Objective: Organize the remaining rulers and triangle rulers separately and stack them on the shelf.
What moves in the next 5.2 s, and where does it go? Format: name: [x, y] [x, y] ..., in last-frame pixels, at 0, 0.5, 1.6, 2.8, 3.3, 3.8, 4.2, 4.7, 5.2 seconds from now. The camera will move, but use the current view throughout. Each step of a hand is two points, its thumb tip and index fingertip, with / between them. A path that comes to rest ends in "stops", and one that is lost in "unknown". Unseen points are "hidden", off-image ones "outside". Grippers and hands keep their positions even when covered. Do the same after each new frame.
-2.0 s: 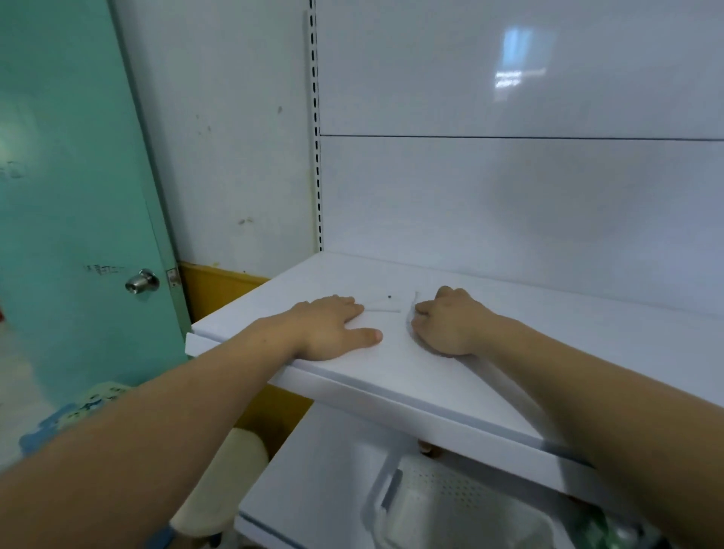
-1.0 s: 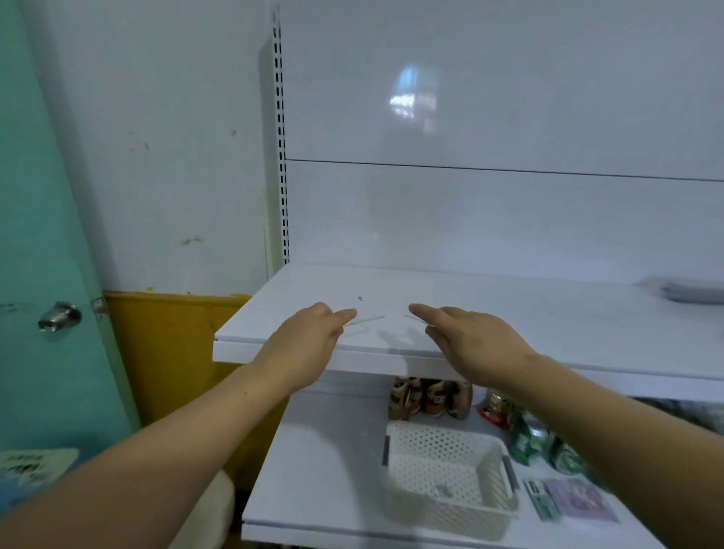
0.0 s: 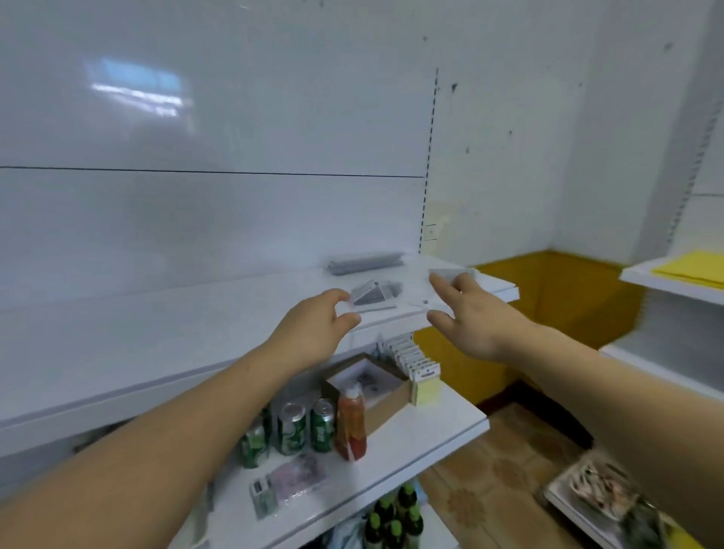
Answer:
clear isosceles triangle ruler: [370, 298] [426, 269] [421, 255] hidden hidden hidden hidden hidden hidden
clear long triangle ruler: [430, 297] [467, 271] [447, 251] [445, 268] [441, 271] hidden hidden hidden hidden
left hand: [358, 307]/[350, 289] [419, 274]/[409, 259] [424, 259]/[414, 251] [460, 303]/[436, 281] [461, 303]/[436, 281] [462, 303]/[437, 280] [459, 298]/[437, 282] [380, 306]/[344, 274] [370, 299]/[349, 277]
right hand: [425, 306]/[430, 264] [471, 284]/[475, 252] [447, 265]/[436, 232] [452, 257]/[446, 258] [445, 271]/[431, 261] [448, 280]/[434, 262] [447, 282]/[431, 256] [389, 302]/[366, 266] [373, 300]/[361, 272]

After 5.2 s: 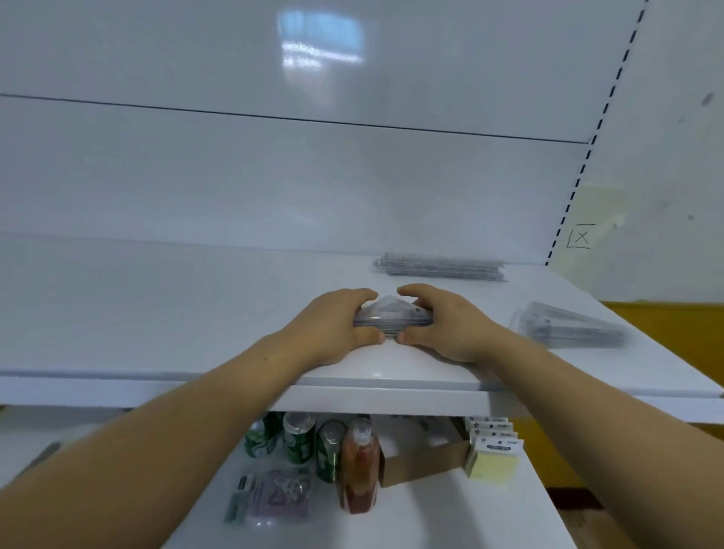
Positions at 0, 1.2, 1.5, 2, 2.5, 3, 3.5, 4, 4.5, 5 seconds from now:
stack of isosceles triangle rulers: [391, 316] [398, 321] [392, 321] [395, 322] [394, 323] [391, 322] [420, 326] stops
left hand: [388, 332]/[376, 287] [370, 336]/[363, 295] [360, 334]/[353, 295] [368, 328]/[354, 291] [372, 315]/[365, 316] [369, 327]/[362, 299] [467, 307]/[450, 257] [551, 331]/[533, 306] [555, 321]/[529, 335] [540, 333]/[516, 347]
right hand: [394, 334]/[395, 284] [399, 336]/[402, 287] [397, 338]/[406, 288] [403, 335]/[412, 301] [398, 319]/[412, 324] [396, 337]/[405, 313] [502, 293]/[503, 259] [574, 338]/[565, 305] [572, 328]/[564, 309] [583, 342]/[566, 307]

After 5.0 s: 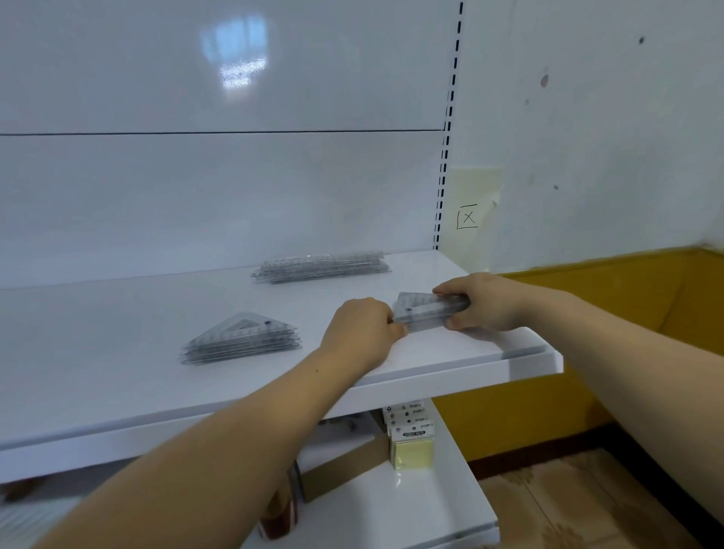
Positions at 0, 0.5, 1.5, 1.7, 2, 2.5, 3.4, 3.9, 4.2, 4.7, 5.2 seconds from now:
stack of long triangle rulers: [427, 310] [431, 311] [441, 308] [449, 308] [452, 309] [454, 309] [439, 311] stops
left hand: [402, 319]/[383, 337] [403, 325]/[397, 329] [439, 327]/[421, 279] [436, 328]/[428, 291] [440, 330]/[431, 297] [435, 328]/[432, 282] [416, 314]/[395, 284] [414, 310]/[403, 295] [415, 304]/[404, 292] [414, 320]/[393, 337] [416, 318]/[394, 335]
right hand: [444, 320]/[432, 288] [449, 321]/[437, 292] [458, 321]/[443, 288] [458, 321]/[448, 290] [462, 316]/[455, 304] [476, 317]/[461, 290] [486, 316]/[473, 293] [475, 307]/[466, 299] [476, 306]/[467, 300] [471, 319]/[464, 290] [459, 318]/[456, 293]

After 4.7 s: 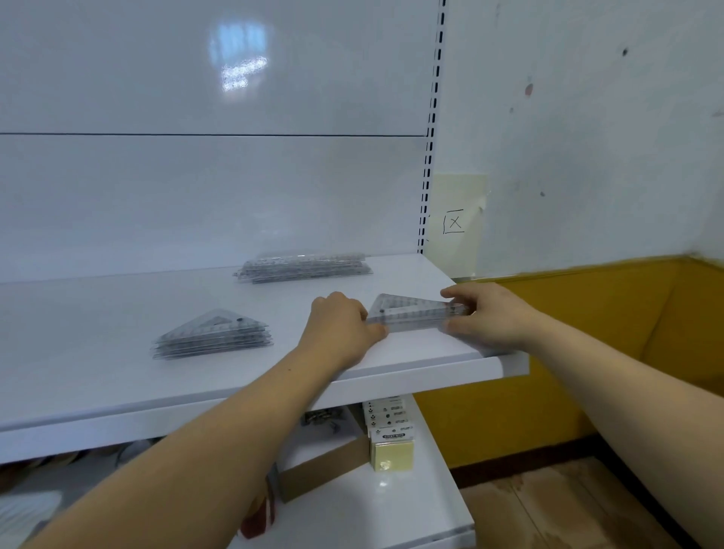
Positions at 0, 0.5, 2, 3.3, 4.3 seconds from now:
stack of long triangle rulers: [409, 311] [408, 312] [405, 313] [401, 312] [426, 315]
left hand: [386, 320]/[364, 336] [388, 318]/[365, 334] [388, 320]/[372, 332] [395, 316]/[369, 339] [421, 335]/[412, 291]
right hand: [442, 320]/[438, 292] [430, 319]/[430, 295] [421, 325]/[419, 302] [406, 310]/[411, 314] [435, 332]/[430, 305]

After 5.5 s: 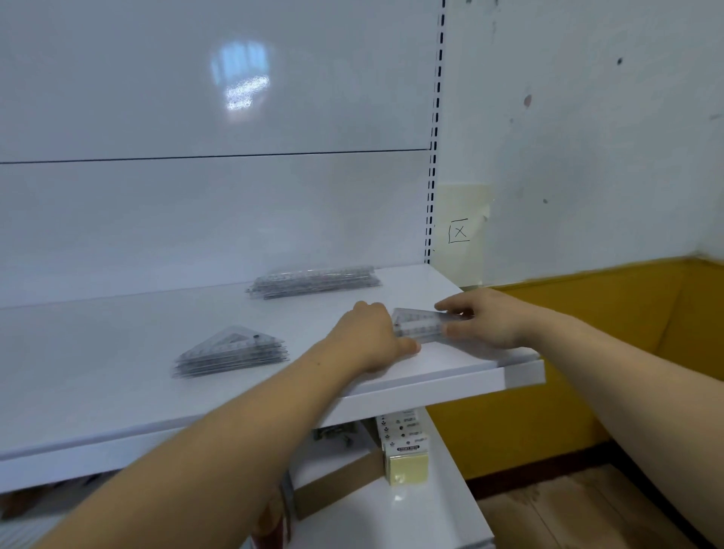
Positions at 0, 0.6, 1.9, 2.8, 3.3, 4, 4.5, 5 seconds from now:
stack of long triangle rulers: [423, 324] [421, 325] [440, 340] stops
left hand: [418, 341]/[385, 327] [409, 334]/[379, 335] [291, 299]/[282, 272] [287, 279]/[287, 270] [284, 296]/[280, 286] [286, 291]/[275, 263] [286, 286]/[283, 269] [285, 296]/[284, 279]
right hand: [438, 327]/[433, 305] [450, 333]/[439, 303] [353, 289]/[347, 270] [343, 288]/[346, 275] [346, 291]/[347, 278] [339, 280]/[340, 273] [332, 276]/[332, 270] [333, 264]/[346, 279]

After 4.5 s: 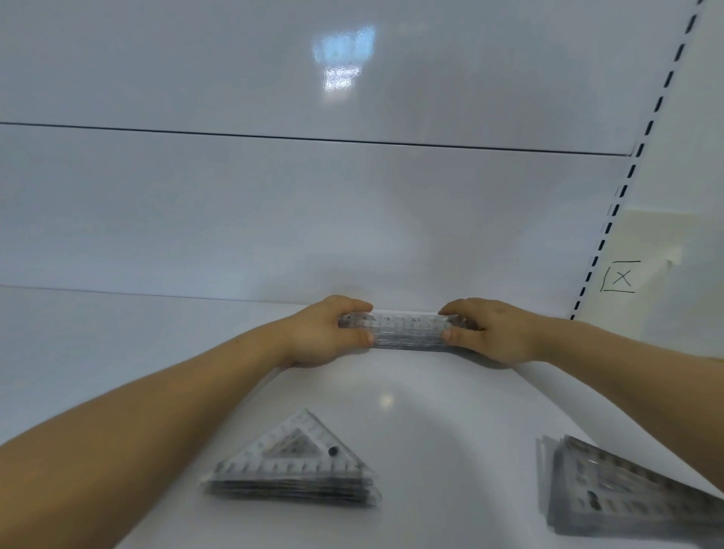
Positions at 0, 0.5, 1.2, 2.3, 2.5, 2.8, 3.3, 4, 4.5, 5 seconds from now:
left hand: [375, 332]/[372, 302] [370, 343]/[370, 316] [374, 339]/[369, 300] [357, 321]/[357, 307] [355, 325]/[349, 297] [353, 352]/[335, 329] [364, 344]/[329, 289] [371, 341]/[362, 321] [371, 333]/[355, 331] [371, 346]/[359, 325]
right hand: [440, 327]/[436, 313] [442, 309]/[455, 331] [429, 325]/[447, 331] [451, 355]/[447, 335] [452, 353]/[442, 323] [463, 365]/[462, 311] [457, 362]/[456, 319] [438, 342]/[457, 335] [437, 343]/[456, 330] [449, 353]/[450, 327]

